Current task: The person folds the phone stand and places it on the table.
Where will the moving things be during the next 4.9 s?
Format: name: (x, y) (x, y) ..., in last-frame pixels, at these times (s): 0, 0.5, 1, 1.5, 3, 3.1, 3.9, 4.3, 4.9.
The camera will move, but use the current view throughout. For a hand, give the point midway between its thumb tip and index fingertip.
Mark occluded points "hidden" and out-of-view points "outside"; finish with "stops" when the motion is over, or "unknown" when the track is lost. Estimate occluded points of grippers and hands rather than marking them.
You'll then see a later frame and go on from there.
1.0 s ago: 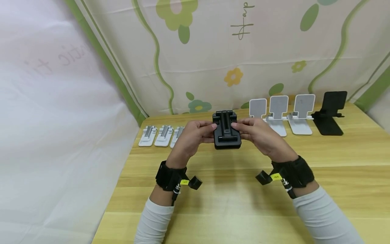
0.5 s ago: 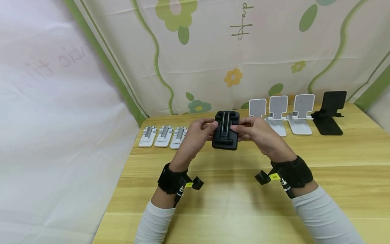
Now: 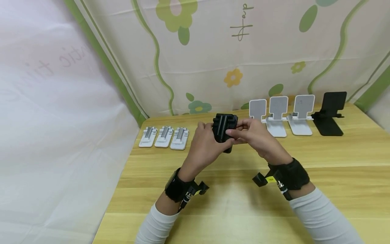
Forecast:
black phone stand: (224, 129) (216, 129) (197, 134) (200, 137) (188, 139) stops
white phone stand: (258, 113) (258, 113) (258, 113) (258, 113) (256, 121) (255, 120) (225, 127) (222, 128) (228, 127)
left hand: (225, 133) (215, 133) (198, 142) (200, 145) (196, 135) (197, 135) (220, 131) (220, 133) (225, 135)
right hand: (229, 131) (230, 127) (236, 122) (235, 122) (255, 102) (256, 102) (228, 105) (224, 105) (231, 116)

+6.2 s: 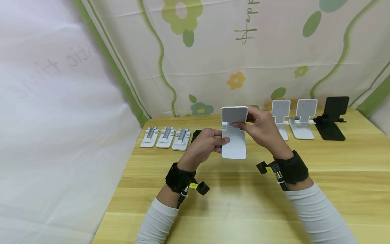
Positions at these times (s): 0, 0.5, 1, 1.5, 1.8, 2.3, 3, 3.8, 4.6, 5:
white phone stand: (234, 132) (232, 136) (218, 131) (220, 130) (222, 130) (225, 132) (225, 131) (224, 132) (220, 131) (197, 131)
left hand: (231, 139) (230, 141) (216, 131) (216, 130) (217, 129) (220, 130) (219, 128) (219, 129) (221, 136) (195, 136)
right hand: (235, 119) (234, 117) (219, 135) (220, 134) (233, 116) (230, 124) (231, 123) (230, 127) (227, 131) (227, 127)

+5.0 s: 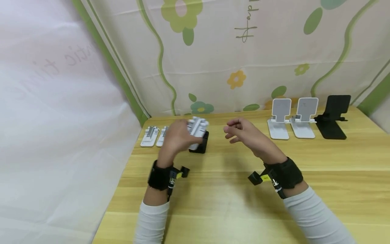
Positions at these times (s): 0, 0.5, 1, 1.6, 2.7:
white phone stand: (197, 130) (145, 144) (145, 149) (145, 152) hidden
left hand: (195, 136) (146, 150) (143, 159) (142, 162) unknown
right hand: (228, 127) (232, 123) (231, 123) (235, 120) unknown

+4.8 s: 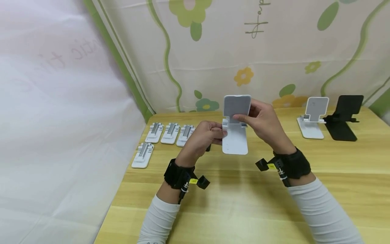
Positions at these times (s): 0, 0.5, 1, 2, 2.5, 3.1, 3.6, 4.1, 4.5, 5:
white phone stand: (235, 125) (235, 126) (232, 131) (216, 125) (219, 125) (224, 125) stops
left hand: (228, 131) (229, 132) (229, 133) (214, 121) (214, 121) (217, 121) (215, 119) (219, 120) stops
right hand: (235, 110) (235, 110) (237, 108) (219, 132) (221, 128) (228, 121) (229, 122) (230, 121) (230, 123) (230, 126)

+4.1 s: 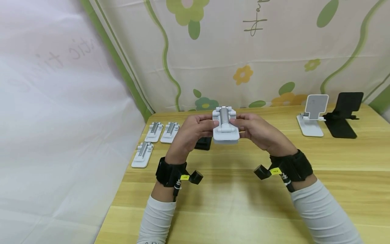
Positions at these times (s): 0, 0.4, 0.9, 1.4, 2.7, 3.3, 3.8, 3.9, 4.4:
white phone stand: (225, 125) (226, 127) (225, 127) (221, 127) (169, 148) (165, 151) stops
left hand: (219, 120) (219, 122) (221, 121) (221, 132) (166, 157) (164, 147) (162, 135) (163, 134) unknown
right hand: (229, 120) (229, 122) (229, 125) (223, 131) (239, 114) (301, 88) (318, 96) (319, 96) unknown

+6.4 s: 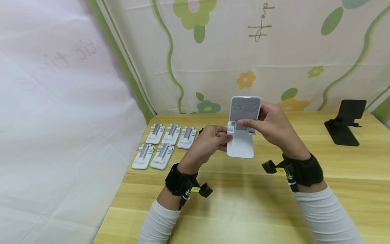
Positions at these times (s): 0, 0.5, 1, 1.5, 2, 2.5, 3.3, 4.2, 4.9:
white phone stand: (243, 127) (243, 130) (240, 128) (238, 131) (229, 130) (219, 125) (224, 123) (225, 125) (219, 128)
left hand: (234, 135) (236, 137) (232, 135) (231, 135) (223, 129) (214, 122) (215, 120) (217, 120) (222, 133)
right hand: (241, 115) (241, 115) (243, 107) (248, 111) (235, 129) (222, 138) (232, 123) (233, 129) (224, 137)

